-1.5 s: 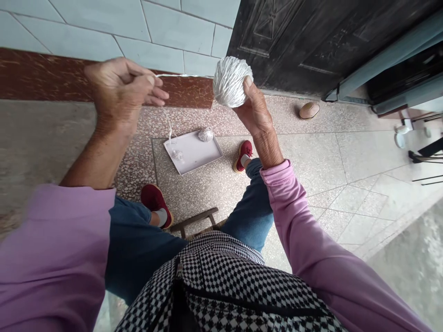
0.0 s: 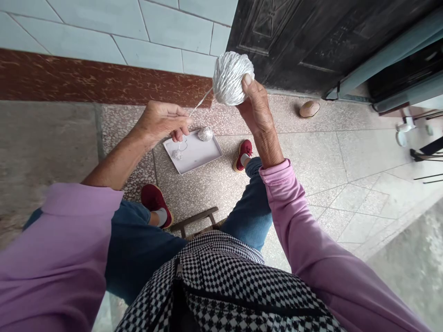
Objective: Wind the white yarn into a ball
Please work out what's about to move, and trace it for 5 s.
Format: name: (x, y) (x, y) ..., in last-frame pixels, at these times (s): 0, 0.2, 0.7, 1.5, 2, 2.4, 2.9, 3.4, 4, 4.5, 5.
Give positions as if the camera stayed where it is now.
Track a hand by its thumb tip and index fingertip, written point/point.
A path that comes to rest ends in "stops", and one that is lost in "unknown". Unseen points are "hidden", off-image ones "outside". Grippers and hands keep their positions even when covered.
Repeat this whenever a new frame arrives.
large white yarn ball: (233, 78) (235, 77) (235, 77) (238, 73) (225, 75) (213, 81) (219, 76) (219, 80) (228, 73) (229, 66) (227, 73)
left hand: (191, 123)/(186, 122) (196, 121)/(190, 123) (196, 127)/(195, 126) (195, 112)/(189, 115) (200, 122)/(200, 127) (196, 135)/(197, 136) (197, 131)/(194, 132) (198, 134)/(194, 134) (194, 123)/(190, 126) (199, 133)/(197, 131) unknown
right hand: (240, 76)/(234, 79) (240, 75)/(232, 73) (241, 76)/(231, 70) (240, 73)/(238, 71) (216, 76)/(229, 60) (204, 88)/(210, 62) (214, 81)/(217, 63) (215, 80)/(219, 69) (232, 66)/(225, 69) (234, 69)/(225, 67) (235, 68)/(224, 64)

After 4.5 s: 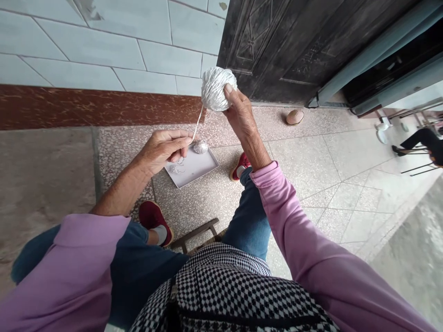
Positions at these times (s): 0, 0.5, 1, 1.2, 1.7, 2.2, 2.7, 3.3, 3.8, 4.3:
large white yarn ball: (219, 89) (217, 94) (217, 97) (210, 100) (202, 112) (201, 124) (202, 135) (195, 143) (188, 150) (188, 146)
right hand: (224, 91)/(216, 89) (224, 91)/(214, 87) (213, 95)/(216, 89) (195, 108)/(207, 82) (196, 126)/(194, 96) (201, 136)/(195, 109) (191, 150)/(191, 126) (189, 155)/(185, 136) (176, 155)/(181, 145) (184, 158)/(174, 130)

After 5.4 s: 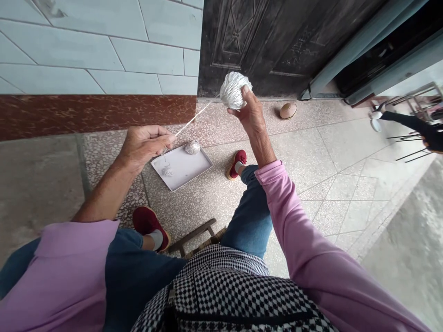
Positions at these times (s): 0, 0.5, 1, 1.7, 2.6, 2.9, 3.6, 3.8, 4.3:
large white yarn ball: (235, 90) (272, 93) (254, 93) (194, 123) (194, 144) (190, 132) (195, 105) (195, 105) (186, 118)
left hand: (175, 140)/(172, 141) (169, 144)/(167, 145) (165, 154)/(168, 143) (196, 114)/(183, 86) (184, 125)/(187, 125) (183, 122)/(180, 130) (186, 130)/(186, 136) (191, 133)/(189, 138) (185, 138)/(181, 138)
right hand: (239, 85)/(229, 92) (276, 82)/(270, 91) (256, 91)/(246, 93) (194, 121)/(184, 110) (195, 151)/(189, 138) (186, 135)/(183, 116) (191, 97)/(190, 97) (182, 107)/(193, 83) (166, 131)/(173, 103)

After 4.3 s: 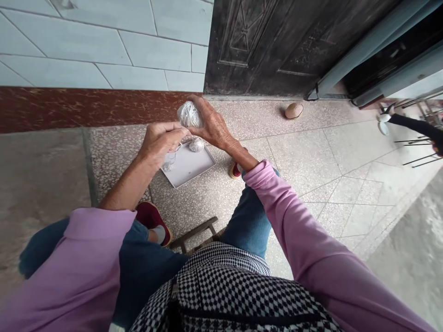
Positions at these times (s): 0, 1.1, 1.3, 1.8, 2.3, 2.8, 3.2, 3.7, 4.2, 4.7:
large white yarn ball: (192, 114) (190, 142) (188, 146) (189, 147) (184, 141) (191, 136) (197, 139) (206, 129) (207, 131) (198, 130)
left hand: (190, 135)/(186, 135) (185, 132)/(185, 130) (186, 134)/(185, 131) (185, 130)/(177, 130) (175, 116)/(164, 119) (181, 120)/(169, 121) (184, 120)/(174, 123) (181, 117)/(183, 123) (172, 118)/(174, 119) (186, 112)/(181, 118)
right hand: (172, 127)/(179, 99) (181, 139)/(178, 130) (180, 149)/(171, 133) (184, 150)/(173, 130) (183, 137)/(171, 123) (191, 130)/(172, 123) (202, 128)/(171, 120) (204, 108)/(181, 109) (210, 114)/(187, 110) (204, 118)/(183, 112)

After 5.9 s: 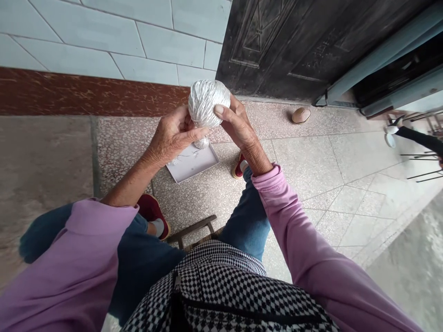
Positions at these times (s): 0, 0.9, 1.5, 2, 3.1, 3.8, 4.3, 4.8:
large white yarn ball: (209, 103) (208, 98) (191, 114) (198, 118) (203, 99) (265, 76) (284, 86) (304, 96)
left hand: (214, 132)/(198, 122) (199, 127)/(191, 129) (199, 113)/(191, 130) (207, 143)/(196, 109) (195, 132)/(198, 135) (190, 149)/(190, 149) (147, 159)/(150, 161) (164, 183)/(167, 180)
right hand: (211, 94)/(202, 90) (198, 114)/(217, 59) (178, 134)/(172, 98) (199, 110)/(189, 103) (186, 114)/(204, 70) (247, 90)/(277, 49) unknown

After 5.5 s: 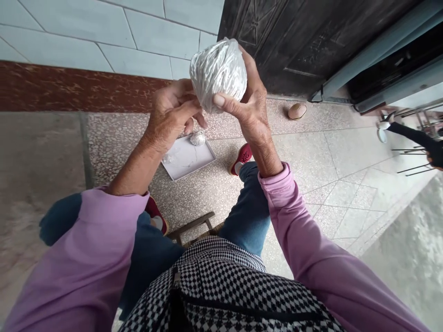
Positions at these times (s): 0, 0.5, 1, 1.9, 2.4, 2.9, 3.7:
large white yarn ball: (218, 75) (199, 81) (197, 82) (198, 99) (184, 102) (198, 103) (224, 85)
left hand: (213, 101)/(204, 98) (205, 108)/(190, 123) (202, 102)/(194, 117) (196, 104)/(185, 127) (191, 101)/(181, 115) (205, 126)/(190, 122) (184, 128)/(183, 128)
right hand: (196, 107)/(204, 26) (180, 110)/(195, 30) (165, 117)/(181, 43) (181, 129)/(181, 70) (171, 136)/(166, 81) (197, 121)/(177, 76) (207, 102)/(224, 50)

